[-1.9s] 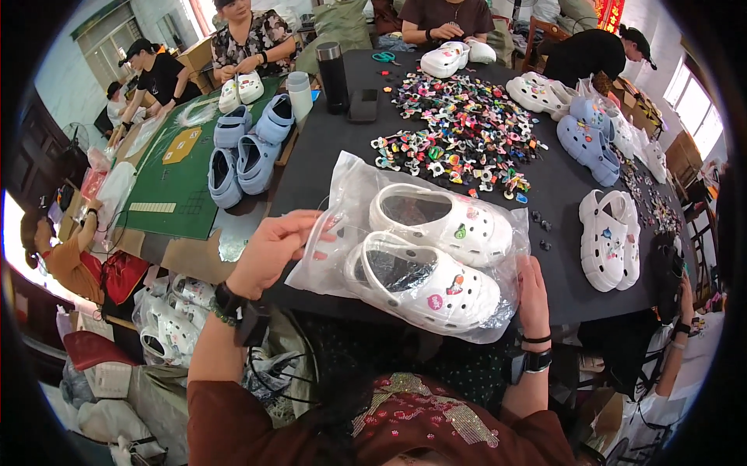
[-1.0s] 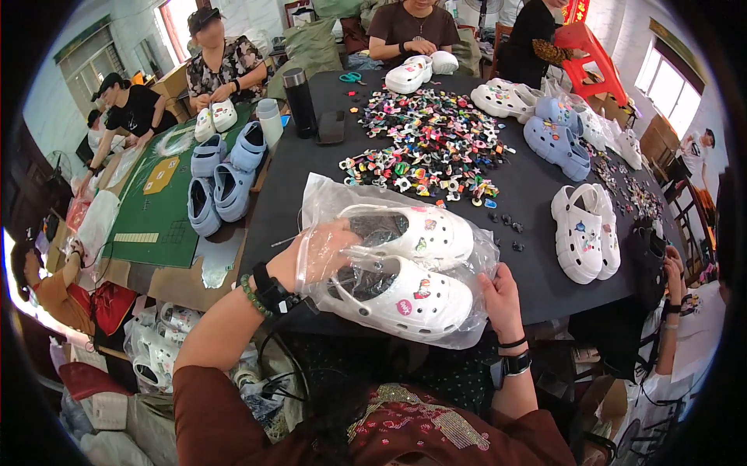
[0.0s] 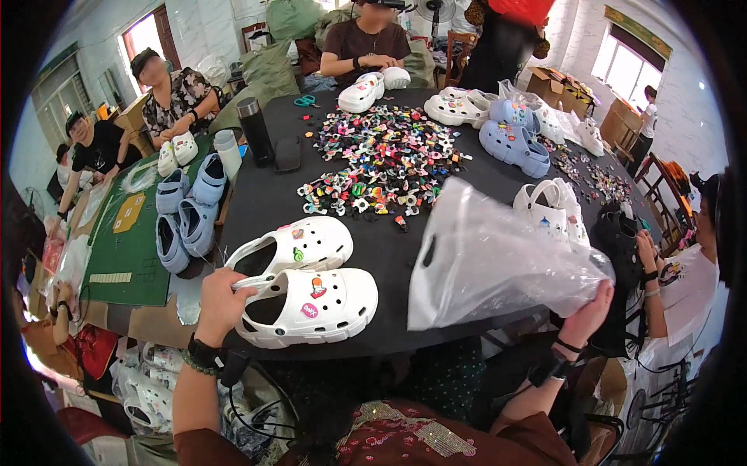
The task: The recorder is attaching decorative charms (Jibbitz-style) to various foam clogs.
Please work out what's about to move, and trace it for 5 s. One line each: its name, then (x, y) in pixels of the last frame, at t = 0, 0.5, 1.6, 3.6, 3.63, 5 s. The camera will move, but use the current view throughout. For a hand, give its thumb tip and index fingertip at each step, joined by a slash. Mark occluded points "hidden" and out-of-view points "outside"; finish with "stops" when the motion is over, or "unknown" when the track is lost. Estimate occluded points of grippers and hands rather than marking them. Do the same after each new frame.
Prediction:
white clog with pink round charm: (309, 306) (343, 285) (358, 279) (332, 280) (332, 280) (344, 284)
white clog with green charm: (292, 248) (317, 231) (314, 238) stops
clear plastic bag: (502, 259) (564, 210) (200, 279) (132, 241) stops
left hand: (252, 291)/(246, 283) (288, 266)/(284, 256) (229, 326)/(220, 294) (225, 270)/(227, 247) (242, 279)/(244, 255) (340, 265)/(342, 252)
right hand: (608, 279)/(601, 274) (603, 286)/(633, 284) (363, 356)/(353, 348) (423, 294)/(420, 287) (422, 295)/(419, 287) (466, 262)/(468, 248)

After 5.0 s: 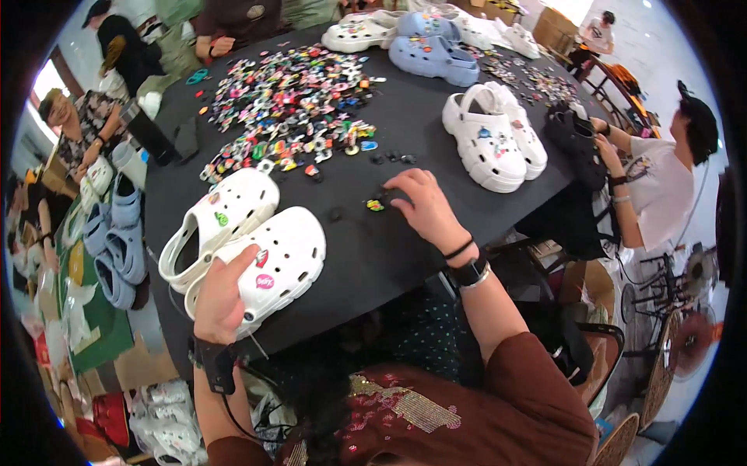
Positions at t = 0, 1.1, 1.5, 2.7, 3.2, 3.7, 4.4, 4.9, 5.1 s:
white clog with pink round charm: (266, 268) (263, 271) (263, 272) (264, 281) stops
pink and white charm: hidden (377, 188) (339, 226) (295, 268) (295, 273) (299, 280) (285, 249) (276, 245) (277, 247)
yellow and green charm: (373, 205) (373, 205) (373, 205) (373, 205) (373, 205) (373, 205) (373, 205) (364, 204) (358, 203)
left hand: (253, 250)/(255, 232) (255, 256)/(257, 238) (261, 257)/(265, 240) (280, 280)/(283, 263) (285, 288)/(283, 269) (286, 292)/(278, 267) (257, 260)/(265, 258) (235, 266)/(244, 287) (201, 247)/(192, 236)
right hand: (398, 199)/(395, 183) (382, 182)/(372, 184) (343, 224)/(337, 222) (302, 266)/(266, 215) (306, 273)/(270, 229) (308, 280)/(277, 235) (397, 181)/(398, 174) (363, 205)/(363, 194) (363, 205)/(363, 196)

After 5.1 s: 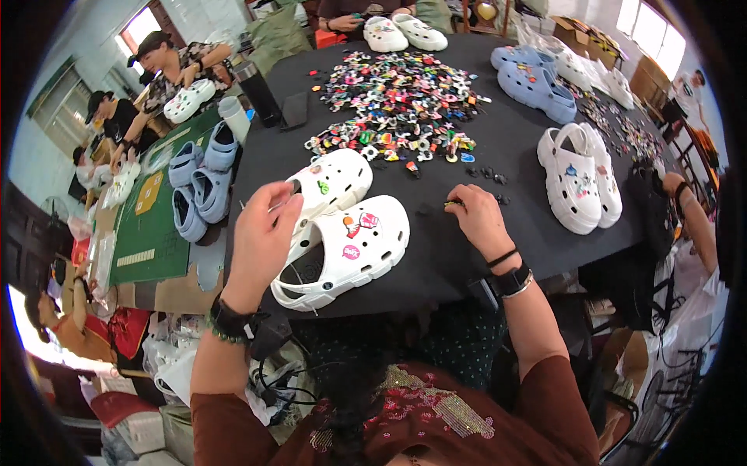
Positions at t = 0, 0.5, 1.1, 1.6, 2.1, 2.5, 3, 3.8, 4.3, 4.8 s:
white clog with green charm: (327, 189) (333, 183) (339, 171) (339, 172) (337, 171) (329, 177) (326, 174) (331, 176) (328, 175) (318, 172)
yellow and green charm: (448, 204) (402, 195) (368, 165) (365, 168) (365, 168) (356, 172) (353, 169) (355, 172) (353, 171) (332, 149)
left hand: (297, 200)/(290, 190) (325, 165)/(338, 163) (337, 166)/(349, 174) (342, 166)/(348, 180) (356, 176)/(366, 183) (334, 183)/(341, 178) (329, 179)/(342, 172) (335, 187)/(347, 176) (332, 185)/(339, 176) (291, 211)/(283, 189)
right hand: (449, 209)/(452, 201) (412, 195)/(409, 183) (379, 166)/(379, 159) (378, 171)/(380, 137) (369, 170)/(367, 129) (357, 178)/(364, 138) (357, 175)/(353, 171) (356, 180)/(355, 137) (355, 175)/(353, 137) (422, 211)/(424, 190)

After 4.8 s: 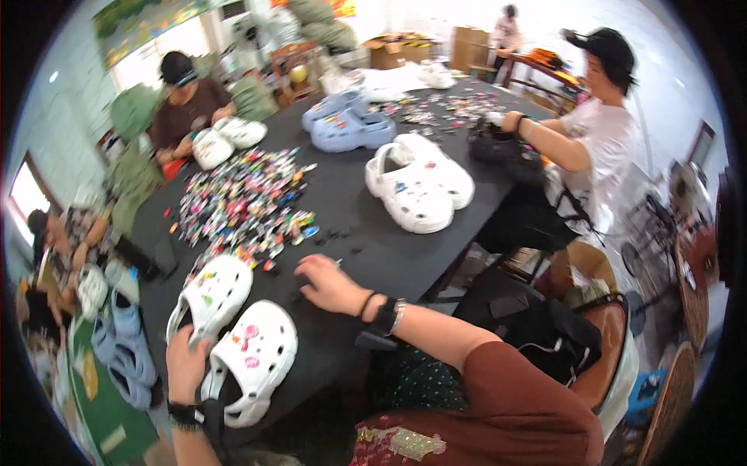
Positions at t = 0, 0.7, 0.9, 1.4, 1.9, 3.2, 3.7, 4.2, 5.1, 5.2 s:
white clog with pink round charm: (253, 359) (254, 358) (257, 356) (230, 375) (99, 357) stops
white clog with green charm: (210, 298) (215, 326) (217, 325) (187, 349) (94, 385) (107, 382) stops
pink and white charm: (251, 331) (253, 325) (256, 325) (216, 341) hidden hidden hidden hidden hidden hidden
yellow and green charm: (209, 275) (211, 302) (211, 303) (176, 326) hidden hidden hidden hidden hidden hidden
left hand: (204, 341)/(190, 325) (225, 387)/(203, 371) (227, 377)/(204, 365) (196, 391)/(186, 389) (98, 386)/(99, 393) (137, 395)/(126, 384) (176, 402)/(176, 400) (179, 400)/(184, 406) outside outside
right hand: (305, 291)/(297, 273) (332, 285)/(325, 280) (331, 285)/(326, 280) (339, 284)/(331, 279) (349, 283)/(341, 278) (331, 291)/(324, 286) (320, 296)/(315, 287) (326, 293)/(321, 286) (348, 265)/(340, 259) (348, 264)/(341, 258)

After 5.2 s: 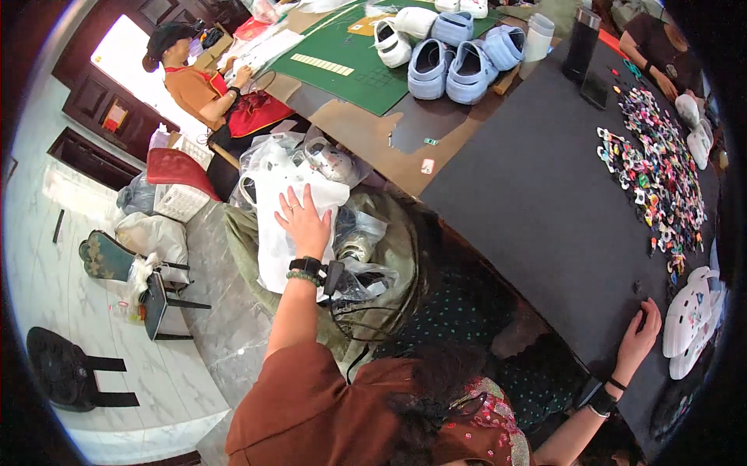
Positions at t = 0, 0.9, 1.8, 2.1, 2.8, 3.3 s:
white bag with handles: (286, 231) (295, 218) (632, 237) (685, 271) (633, 228) (600, 224)
left hand: (330, 214)/(305, 183) (254, 205)/(258, 211) (565, 273)/(567, 271) (528, 229)/(547, 204) (514, 214)/(516, 180) (510, 211)/(512, 179)
right hand: (643, 315)/(647, 305) (636, 318)/(641, 311) (634, 316)/(639, 309) (632, 309)/(637, 300) (570, 261)/(585, 223) (579, 245)/(587, 218)

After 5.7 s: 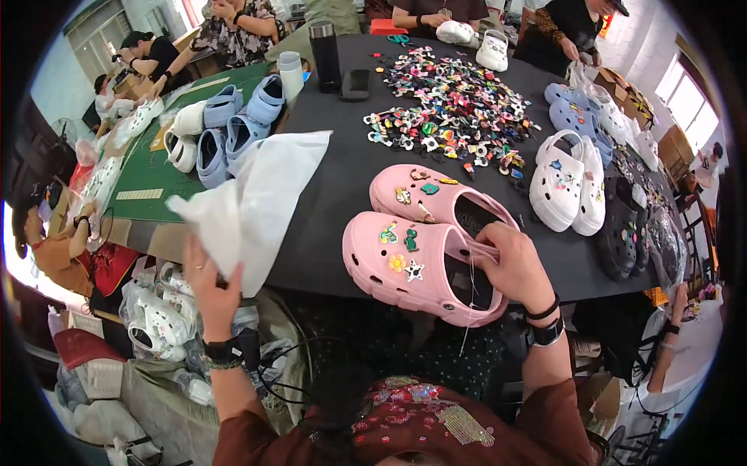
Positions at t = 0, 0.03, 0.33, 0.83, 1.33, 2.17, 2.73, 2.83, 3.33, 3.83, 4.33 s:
white bag with handles: (257, 198) (258, 201) (269, 190) (231, 199) (150, 135) (165, 208) stops
pink clog with flower and star charms: (418, 266) (417, 265) (416, 270) (408, 274) (418, 274) (405, 307) (454, 328) (449, 329) (426, 332) (452, 326) (445, 319)
left hand: (230, 268)/(211, 255) (247, 272)/(229, 257) (287, 278)/(261, 240) (208, 260)/(203, 247) (125, 141)/(103, 161) (237, 246)/(236, 232) (416, 355)/(408, 307) (423, 351)/(412, 302) (387, 330)/(402, 312) (419, 352)/(425, 319) (423, 348)/(443, 337)
right hand: (474, 260)/(483, 245) (474, 260)/(483, 245) (473, 267)/(484, 252) (474, 276)/(485, 240) (483, 278)/(489, 242) (503, 260)/(522, 225) (483, 264)/(519, 220) (476, 264)/(517, 213) (476, 278)/(497, 219) (482, 273)/(496, 239) (479, 273)/(498, 240)

